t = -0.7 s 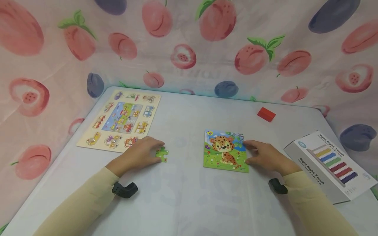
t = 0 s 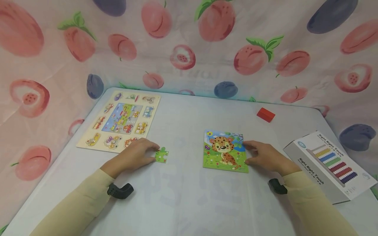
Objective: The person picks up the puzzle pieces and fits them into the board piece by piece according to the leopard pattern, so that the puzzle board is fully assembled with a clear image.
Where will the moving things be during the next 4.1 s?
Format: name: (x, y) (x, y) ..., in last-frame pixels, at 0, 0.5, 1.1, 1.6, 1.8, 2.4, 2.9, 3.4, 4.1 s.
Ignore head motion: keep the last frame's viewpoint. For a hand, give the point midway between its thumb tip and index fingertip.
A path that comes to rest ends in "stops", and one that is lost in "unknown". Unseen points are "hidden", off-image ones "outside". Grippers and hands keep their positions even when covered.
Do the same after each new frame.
green jigsaw puzzle piece: (161, 155) (162, 155) (166, 155) (183, 156) (190, 157) (205, 159) (211, 159) stops
left hand: (158, 154) (159, 154) (164, 154) (180, 155) (187, 156) (202, 158) (209, 158) (211, 157) (214, 157)

